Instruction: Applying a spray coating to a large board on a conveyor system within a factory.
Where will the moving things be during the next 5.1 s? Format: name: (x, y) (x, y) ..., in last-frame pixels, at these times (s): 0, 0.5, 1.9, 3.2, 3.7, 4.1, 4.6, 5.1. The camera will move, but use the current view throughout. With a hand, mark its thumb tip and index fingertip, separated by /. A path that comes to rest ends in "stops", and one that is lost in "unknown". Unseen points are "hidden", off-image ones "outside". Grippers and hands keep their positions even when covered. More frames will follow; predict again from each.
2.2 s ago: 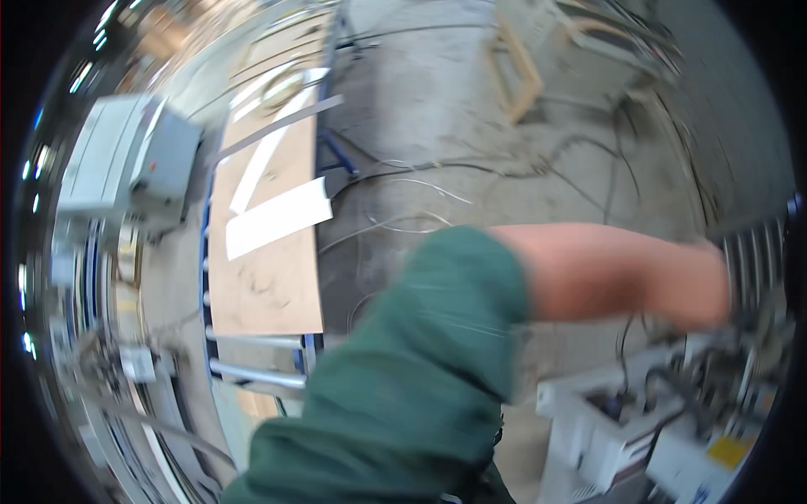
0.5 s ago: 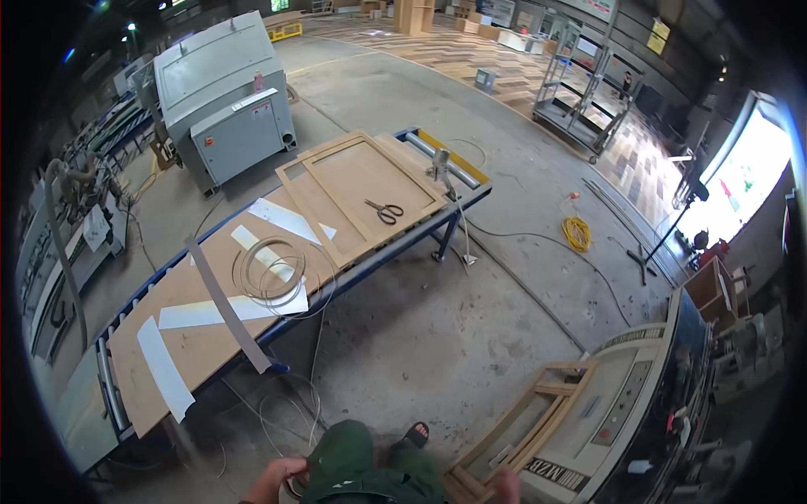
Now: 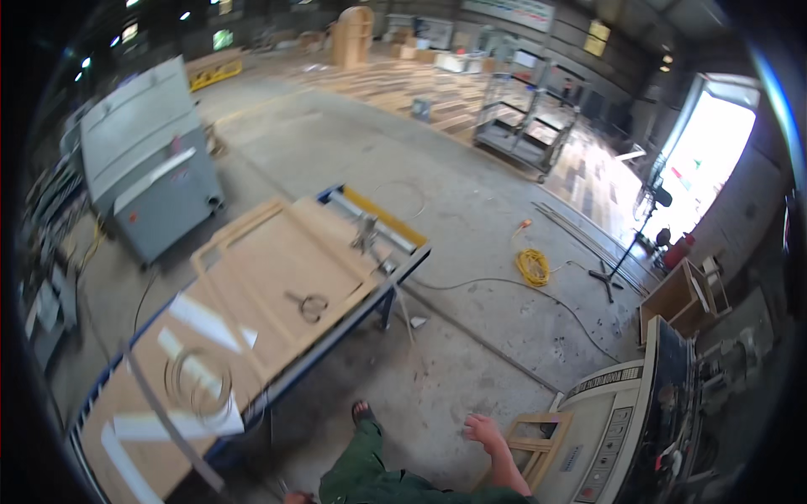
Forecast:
metal spray gun with cup: (368, 236) (369, 243) (337, 313) hidden hidden hidden hidden hidden
left hand: (312, 496)/(312, 496) (293, 404)/(295, 412) outside outside unknown
right hand: (467, 423)/(464, 420) (385, 283)/(393, 281) (344, 353)/(346, 350) unknown

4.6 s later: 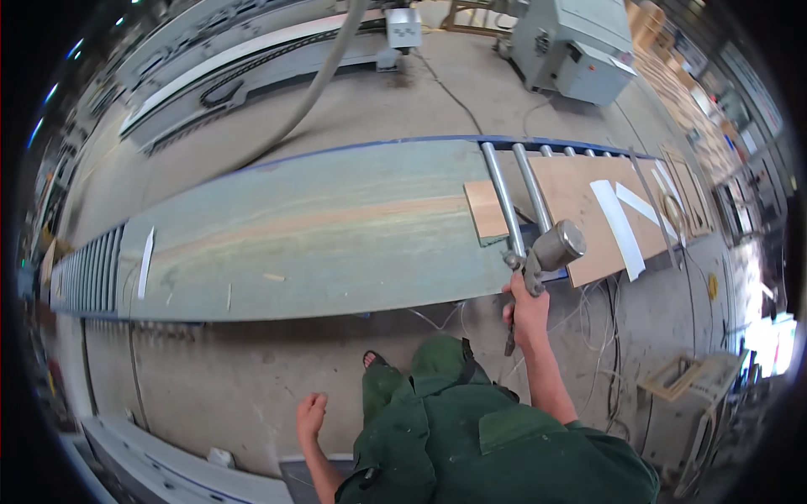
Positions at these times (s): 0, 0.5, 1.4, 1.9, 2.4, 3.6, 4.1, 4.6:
metal spray gun with cup: (543, 257) (494, 247) (488, 236) (502, 225) (463, 243) (473, 241) (470, 243) (497, 239)
left hand: (322, 396)/(323, 400) (306, 295)/(307, 294) (345, 237)/(341, 220) (343, 239)/(338, 221) unknown
right hand: (517, 271)/(510, 285) (463, 257)/(452, 272) (456, 242)/(453, 256) (474, 229)/(469, 244) (430, 245)/(434, 258) (437, 244)/(438, 259) (427, 249)/(434, 260) (467, 242)/(466, 262)

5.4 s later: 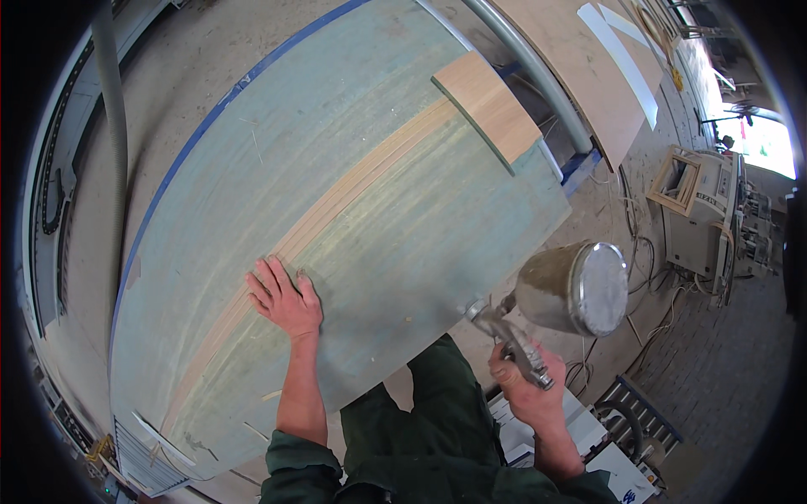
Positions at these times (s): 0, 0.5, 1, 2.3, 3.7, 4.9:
metal spray gun with cup: (545, 311) (611, 269) (610, 271) (614, 273) (634, 248) (607, 300)
small rectangular wooden block: (487, 110) (487, 110) (487, 110) (487, 110) (487, 110) (502, 25)
right hand: (490, 368)/(497, 339) (559, 305)/(551, 314) (561, 305)/(553, 316) (565, 308)/(556, 313) (596, 280)/(583, 289) (579, 318)/(563, 323)

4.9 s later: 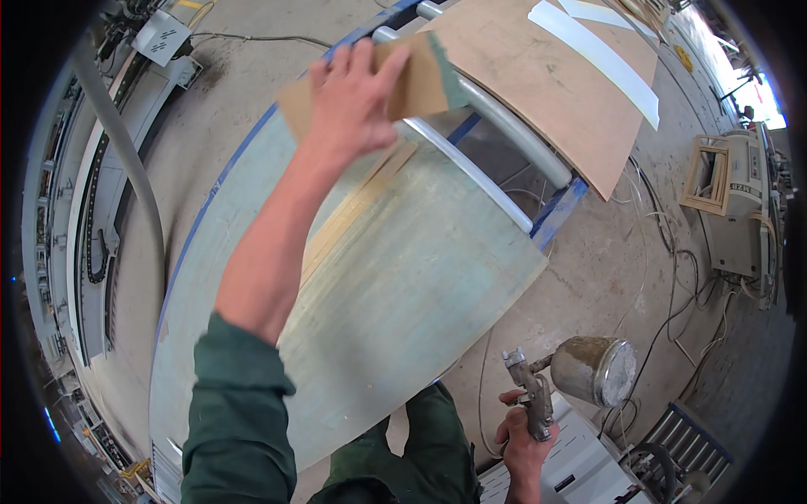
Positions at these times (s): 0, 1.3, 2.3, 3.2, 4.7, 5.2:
metal spray gun with cup: (565, 379) (477, 263) (443, 287) (499, 246) (493, 276) (498, 269)
small rectangular wooden block: (376, 88) (384, 352) stops
left hand: (382, 126)/(411, 62) (300, 358)/(274, 343) stops
right hand: (517, 403)/(507, 404) (404, 341)/(439, 315) (373, 365)/(409, 325) (418, 304)/(445, 336) (411, 331)/(438, 358) (417, 322)/(442, 349)

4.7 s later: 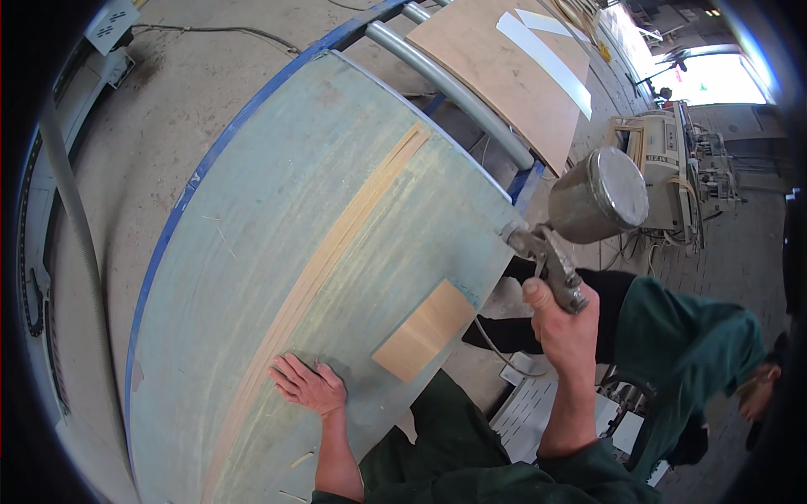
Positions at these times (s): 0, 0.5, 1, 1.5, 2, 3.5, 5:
metal spray gun with cup: (576, 224) (579, 219) (557, 257) (550, 139) (508, 114) (546, 165) (552, 189)
right hand: (526, 274)/(534, 294) (527, 267)/(533, 287) (495, 311)/(497, 324) (509, 200)/(516, 219) (472, 157)/(480, 179) (517, 171)/(516, 179) (531, 240)/(529, 252)

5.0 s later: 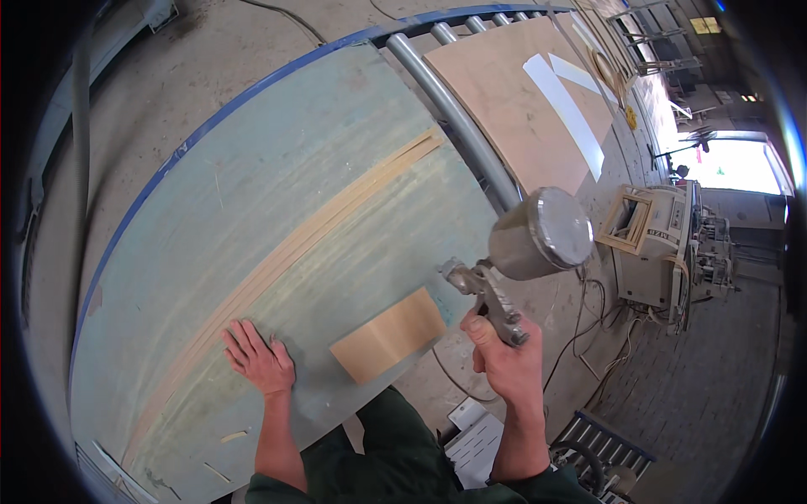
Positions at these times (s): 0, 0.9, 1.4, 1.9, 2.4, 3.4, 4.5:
metal spray gun with cup: (518, 258) (582, 198) (558, 235) (586, 195) (549, 216) (512, 127) (555, 108)
right hand: (474, 313)/(474, 323) (532, 233)/(534, 263) (499, 290)/(509, 314) (529, 242)/(536, 268) (489, 280)/(505, 302) (469, 206)/(504, 226) (512, 190)/(540, 211)

